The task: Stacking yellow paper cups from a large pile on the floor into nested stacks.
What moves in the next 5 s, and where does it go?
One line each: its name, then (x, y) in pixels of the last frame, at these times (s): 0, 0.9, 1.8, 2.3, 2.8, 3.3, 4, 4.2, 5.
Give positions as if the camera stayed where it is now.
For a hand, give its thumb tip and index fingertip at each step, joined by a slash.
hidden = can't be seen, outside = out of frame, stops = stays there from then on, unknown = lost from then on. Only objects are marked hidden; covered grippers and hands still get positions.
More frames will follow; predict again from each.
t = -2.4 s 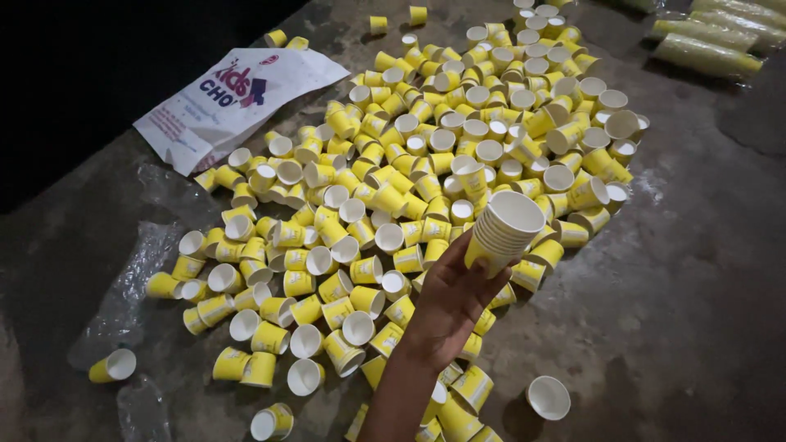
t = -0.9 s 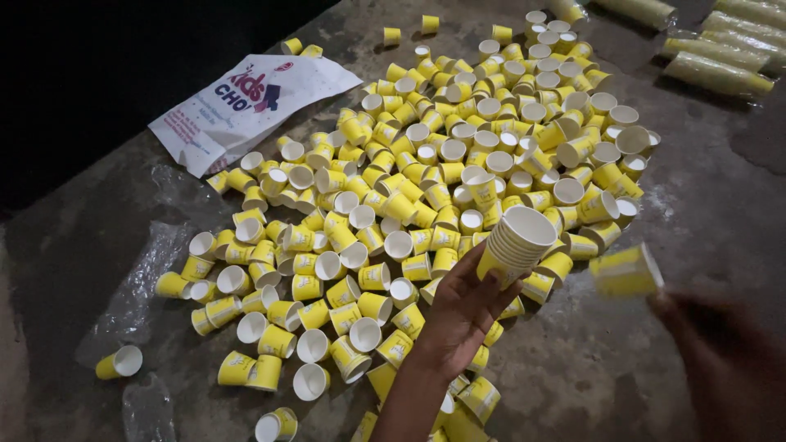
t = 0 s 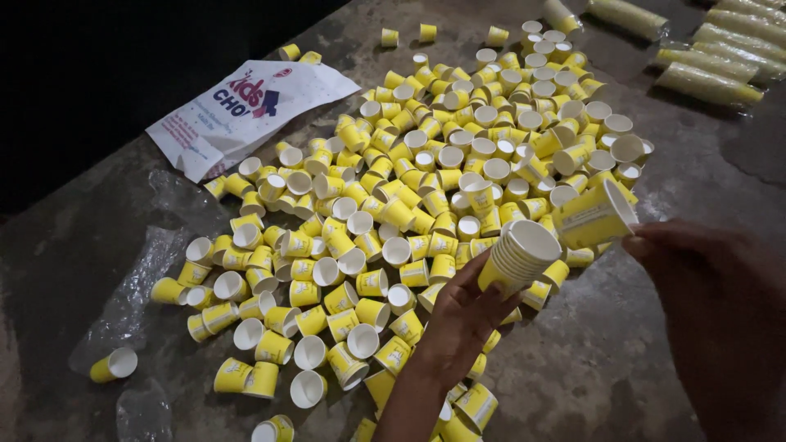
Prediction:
yellow paper cup: (596, 214) (557, 226) hidden hidden hidden hidden hidden hidden hidden
yellow paper cup: (475, 404) (475, 404) (475, 404) (481, 404) (503, 371) (588, 304) (571, 225) (552, 232) hidden
right hand: (635, 247)/(649, 241) (605, 248)/(607, 226) (587, 312)/(604, 295) (490, 439)/(477, 419) (540, 410)/(517, 383) (609, 347)/(608, 327) (619, 256)/(611, 232) (602, 268)/(587, 236) (562, 321)/(561, 299)

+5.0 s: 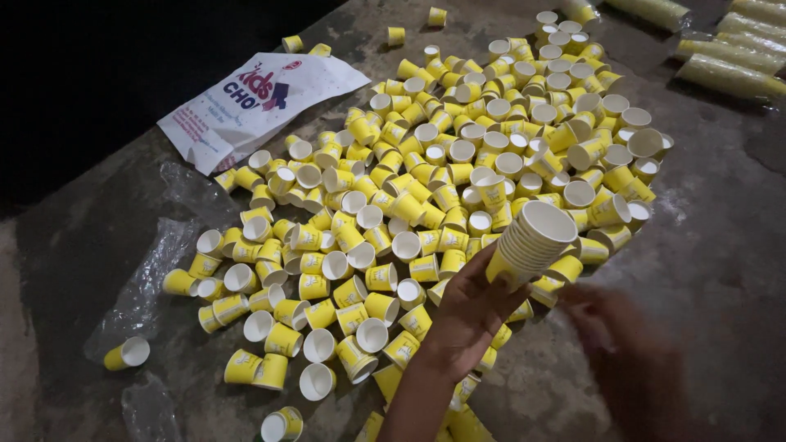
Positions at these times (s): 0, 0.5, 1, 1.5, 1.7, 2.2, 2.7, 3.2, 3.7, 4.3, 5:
stack of yellow paper cups: (531, 246) (534, 246) (533, 246) (540, 250) (542, 251) (542, 259) (554, 254) (541, 251) (527, 242) stops
yellow paper cup: (485, 359) (490, 355) (495, 352) (642, 231) (636, 209) (591, 223) (581, 235) (565, 231) hidden hidden hidden
yellow paper cup: (464, 390) (464, 390) (464, 390) (464, 390) (464, 390) (464, 390) (464, 390) (464, 390) (464, 390) (470, 377) (635, 256)
left hand: (507, 276)/(512, 243) (512, 282)/(516, 243) (508, 282)/(512, 243) (516, 288)/(517, 245) (518, 283)/(522, 248) (519, 281)/(530, 247) (522, 283)/(534, 248) (518, 283)/(525, 247) (504, 275)/(509, 239) stops
right hand: (573, 314)/(573, 292) (497, 382)/(475, 354) (517, 379)/(496, 349) (659, 281)/(663, 267) (663, 257)/(673, 247) (634, 260)/(632, 237) (631, 272)/(613, 245) (617, 274)/(600, 241) (524, 361)/(522, 335) (496, 383)/(495, 372) (670, 296)/(675, 284)

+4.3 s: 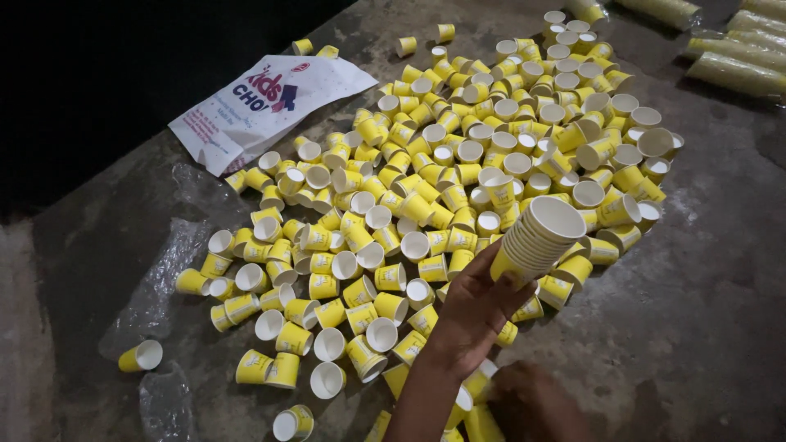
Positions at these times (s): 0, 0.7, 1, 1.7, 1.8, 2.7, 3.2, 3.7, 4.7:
stack of yellow paper cups: (537, 242) (542, 244) (546, 246) (551, 252) (553, 251) stops
yellow paper cup: (479, 378) (649, 256) (663, 208) (589, 217) (588, 221) hidden hidden hidden hidden
yellow paper cup: (505, 333) (505, 333) (505, 333) (505, 333) (505, 333) (505, 333) (509, 335) (513, 337) (653, 209)
left hand: (513, 275)/(518, 240) (517, 276)/(522, 241) (519, 277)/(523, 243) (525, 280)/(533, 245) stops
right hand: (505, 384)/(504, 373) (684, 298)/(689, 286) (699, 250)/(711, 247) (636, 255)/(627, 231) (634, 259)/(621, 231) (573, 348)/(601, 317) (512, 354)/(502, 315) (521, 360)/(511, 328) (693, 247)/(695, 243)

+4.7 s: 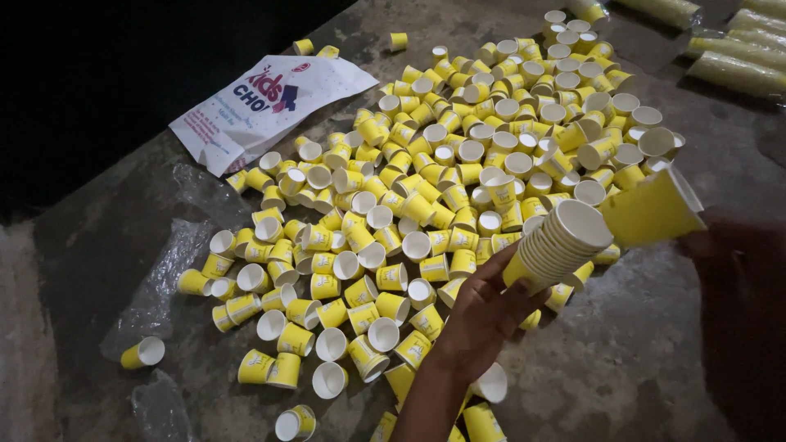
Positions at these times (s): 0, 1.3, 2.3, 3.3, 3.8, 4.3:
yellow paper cup: (651, 209) (590, 229) hidden hidden hidden hidden
yellow paper cup: (559, 296) (559, 296) (561, 294) hidden hidden (619, 221)
right hand: (691, 246)/(693, 242) (611, 269)/(610, 243) (555, 300)/(592, 286) unknown

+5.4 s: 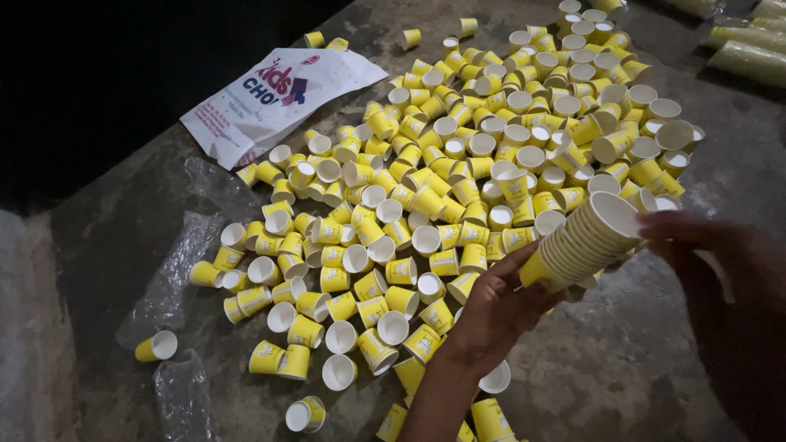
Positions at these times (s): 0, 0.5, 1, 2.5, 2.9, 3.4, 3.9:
yellow paper cup: hidden hidden (598, 280) (652, 205) (633, 224) hidden hidden
left hand: (545, 285)/(553, 246) (543, 283)/(548, 244) (541, 283)/(545, 244) (539, 284)/(548, 247) (542, 289)/(548, 252) (539, 286)/(545, 247) (527, 279)/(536, 241)
right hand: (653, 250)/(658, 221) (605, 283)/(614, 261) (596, 294)/(609, 265) (694, 186)/(687, 173) (659, 200)/(653, 184) (658, 202)/(658, 176) (517, 391)/(494, 366)

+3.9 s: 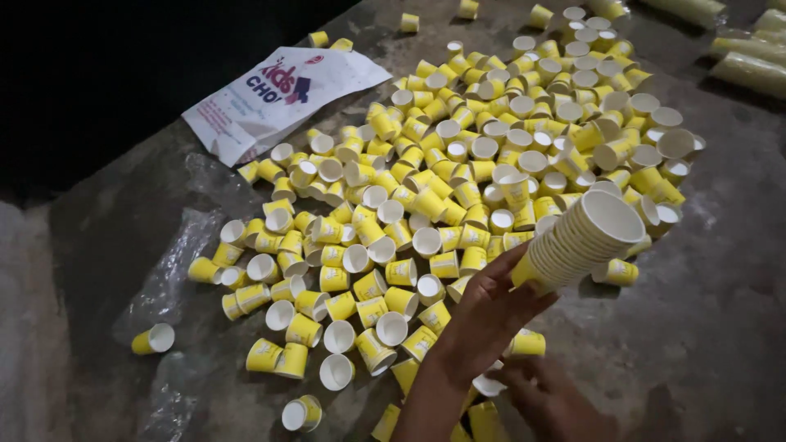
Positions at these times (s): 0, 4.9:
left hand: (534, 283)/(542, 245) (518, 278)/(535, 250)

